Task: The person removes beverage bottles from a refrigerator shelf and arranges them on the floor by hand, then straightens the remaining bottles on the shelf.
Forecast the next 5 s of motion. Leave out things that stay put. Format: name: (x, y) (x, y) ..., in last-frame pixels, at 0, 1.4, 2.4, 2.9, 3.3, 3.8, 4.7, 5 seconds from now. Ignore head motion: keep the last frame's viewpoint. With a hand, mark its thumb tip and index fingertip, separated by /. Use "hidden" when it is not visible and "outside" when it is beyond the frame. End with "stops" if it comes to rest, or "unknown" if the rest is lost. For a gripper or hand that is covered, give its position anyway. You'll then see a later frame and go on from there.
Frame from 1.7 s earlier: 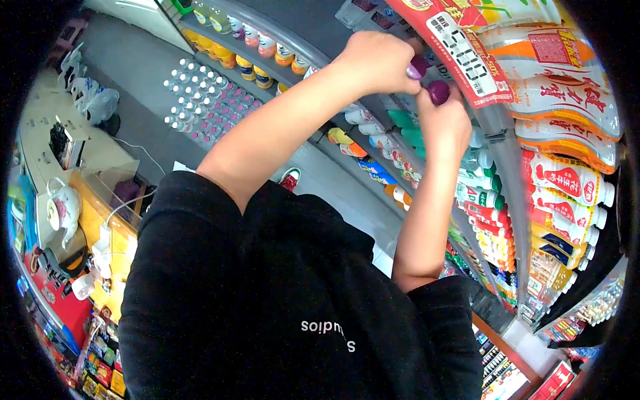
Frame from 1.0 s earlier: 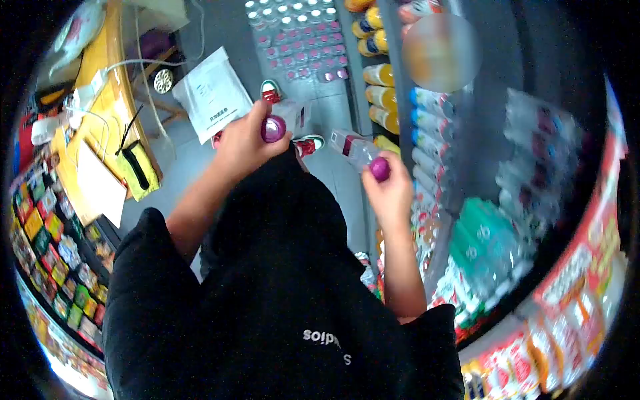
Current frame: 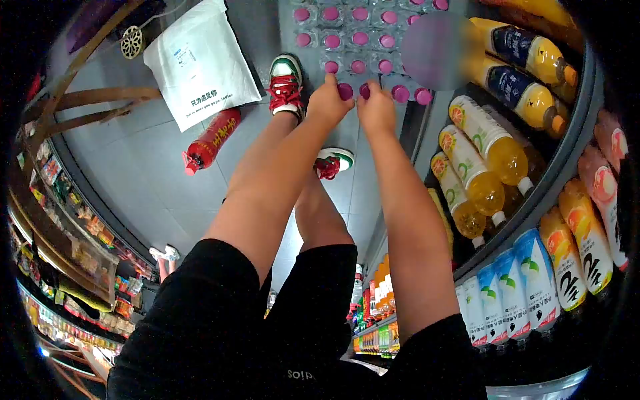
clear bottle with purple cap: hidden hidden outside (363, 164) (394, 115) (397, 117) hidden hidden
clear bottle with purple cap: hidden (556, 387) outside (408, 166) (413, 120) (418, 124) hidden hidden

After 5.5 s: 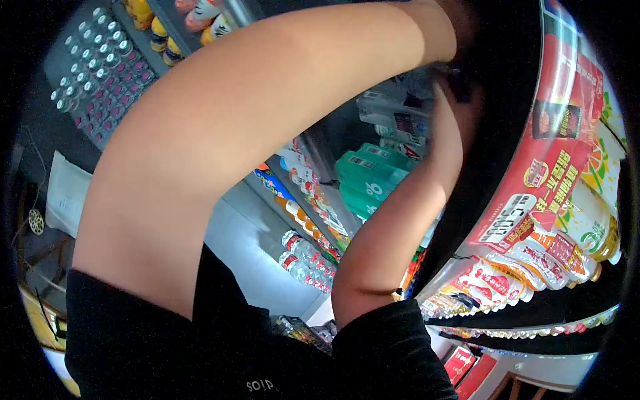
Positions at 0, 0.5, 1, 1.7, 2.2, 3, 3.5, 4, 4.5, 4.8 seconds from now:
clear bottle with purple cap: (395, 50) (249, 143) (114, 201) (142, 153) (137, 150) (128, 144) stops
clear bottle with purple cap: (420, 90) (389, 191) (151, 176) (149, 142) (147, 137) (139, 138) stops
clear bottle with purple cap: hidden hidden hidden hidden hidden (409, 21) (405, 24) (71, 140) (99, 158) (104, 147)
left hand: (454, 60)/(466, 39) (270, 187)/(172, 111) (116, 206)/(99, 207) (147, 155)/(135, 152) (142, 155)/(131, 153) (211, 14)/(212, 4) (178, 75)/(179, 65) (95, 171)/(97, 167) (105, 173)/(105, 166) (104, 171)/(104, 163)
right hand: (433, 67)/(459, 69) (425, 232)/(467, 208) (158, 183)/(162, 160) (149, 150)/(146, 137) (148, 143)/(150, 129) (453, 13)/(468, 20) (430, 11)/(450, 23) (91, 138)/(91, 114) (105, 165)/(103, 157) (107, 150)/(107, 147)

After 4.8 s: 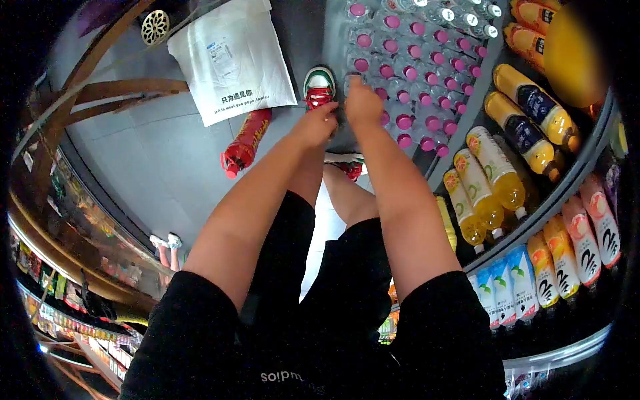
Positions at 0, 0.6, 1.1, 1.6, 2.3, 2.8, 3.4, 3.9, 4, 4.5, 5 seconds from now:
clear bottle with purple cap: hidden hidden hidden hidden (509, 380) outside outside outside outside (398, 346) (358, 263)
clear bottle with purple cap: hidden hidden hidden hidden (523, 382) hidden hidden hidden (547, 341) outside (448, 359)
left hand: (334, 118)/(337, 102) (342, 139)/(339, 125) (390, 283)/(388, 262) (374, 303)/(377, 292) outside/(492, 399) outside outside outside outside (391, 379)/(395, 382) (361, 303)/(368, 298)
right hand: (354, 91)/(356, 85) (377, 150)/(387, 142) (428, 272)/(432, 264) (409, 346)/(417, 335) outside outside (542, 381)/(542, 383) (547, 367)/(549, 370) (545, 370)/(547, 371) outside outside

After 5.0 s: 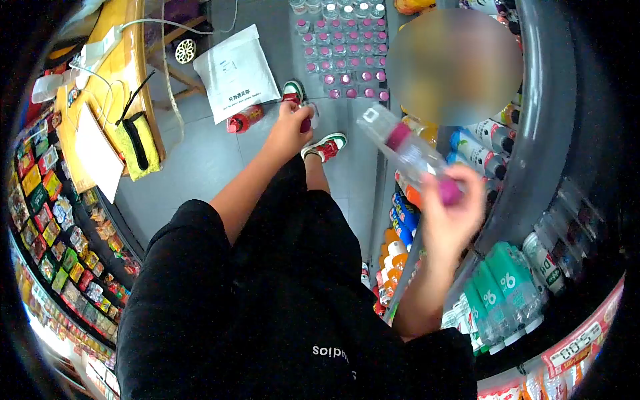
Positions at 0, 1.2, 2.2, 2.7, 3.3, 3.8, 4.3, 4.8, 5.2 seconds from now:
clear bottle with purple cap: (308, 118) (316, 80) hidden hidden hidden hidden hidden hidden hidden
clear bottle with purple cap: (408, 150) (321, 99) hidden hidden hidden hidden hidden hidden (321, 93)
clear bottle with purple cap: hidden hidden hidden (581, 208) (590, 200) (584, 183) (582, 175) (560, 134) (335, 132)
clear bottle with purple cap: hidden hidden hidden (574, 226) (574, 226) (561, 210) (559, 211) (562, 217) (487, 189)
left hand: (310, 130)/(309, 113) (317, 86)/(320, 78) (404, 116)/(413, 111) (494, 188)/(501, 184) (521, 186)/(533, 177) (560, 195)/(578, 201) (544, 198)/(566, 194) (518, 108)/(504, 89) (300, 138)/(288, 124)
right hand: (424, 180)/(448, 175) (316, 91)/(321, 93) (478, 170)/(488, 162) (603, 218)/(614, 231) (604, 205)/(603, 220) (557, 187)/(559, 206) (540, 191)/(558, 210) (556, 246)/(549, 227) (490, 252)/(484, 224)

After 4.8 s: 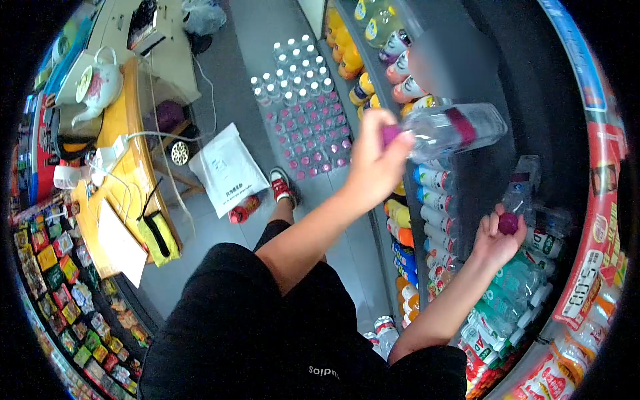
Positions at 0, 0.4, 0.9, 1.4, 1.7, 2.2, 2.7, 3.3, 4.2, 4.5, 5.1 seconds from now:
clear bottle with purple cap: (448, 131) (301, 206) (312, 202) (339, 176) (340, 175) stops
clear bottle with purple cap: (519, 190) (432, 205) (343, 203) (353, 175) (354, 174) stops
clear bottle with purple cap: (550, 218) (550, 218) (550, 218) (550, 218) (550, 218) (550, 218) (550, 218) (539, 217) (481, 174) (476, 176) (464, 175)
clear bottle with purple cap: hidden hidden hidden hidden hidden hidden hidden hidden (547, 207) (548, 211) (533, 183)
left hand: (406, 136)/(393, 127) (279, 216)/(269, 208) (321, 211)/(309, 203) (345, 185)/(338, 177) (348, 181)/(342, 173) (336, 204)/(333, 198) (342, 181)/(343, 173) (402, 178)/(408, 168) (463, 187)/(458, 169) (450, 198)/(443, 175) (426, 199)/(422, 174)
right hand: (524, 218)/(509, 207) (449, 253)/(440, 234) (349, 203)/(350, 208) (352, 171)/(353, 177) (353, 167)/(354, 171) (351, 183)/(351, 187) (348, 170)/(350, 167) (564, 205)/(576, 211) (569, 196)/(569, 204) (572, 189)/(578, 196) (541, 189)/(556, 200)

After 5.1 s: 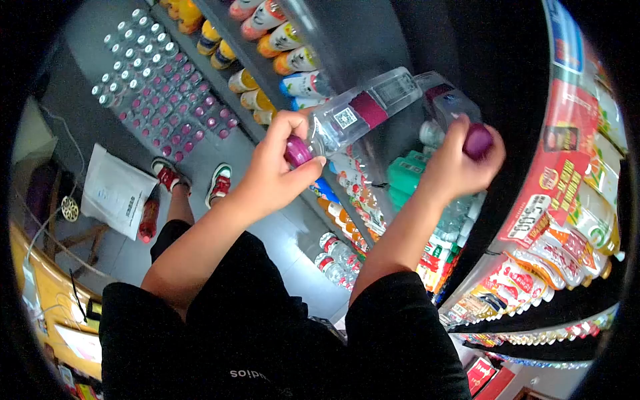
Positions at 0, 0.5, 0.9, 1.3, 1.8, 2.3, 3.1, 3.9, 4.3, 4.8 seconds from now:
clear bottle with purple cap: (355, 113) (188, 213) (190, 198) (197, 159) (200, 154) hidden hidden (201, 156) stops
clear bottle with purple cap: (450, 108) (243, 180) (217, 174) (211, 148) (213, 144) hidden hidden hidden (212, 144) (212, 144)
green-label bottle with white cap: hidden (423, 203) (423, 203) (423, 203) (423, 203) (423, 203) (449, 198) (238, 248) (229, 166) (234, 139)
green-label bottle with white cap: hidden (425, 220) (425, 220) (425, 220) (425, 220) (425, 220) (428, 214) (280, 227) (241, 151) (244, 130)
left hand: (317, 165)/(302, 138) (190, 239)/(168, 227) (200, 209)/(186, 202) (204, 166)/(197, 159) (209, 163)/(203, 154) (222, 207)/(219, 197) (454, 230)/(472, 209) (253, 259)/(237, 256) (237, 174)/(225, 168) (238, 145)/(227, 141)
right hand: (463, 117)/(483, 126) (263, 200)/(277, 177) (220, 182)/(219, 170) (211, 154)/(208, 143) (214, 155)/(212, 143) (267, 236)/(267, 223) (449, 246)/(464, 233) (291, 242)/(293, 233) (243, 159)/(244, 150) (240, 139)/(241, 128)

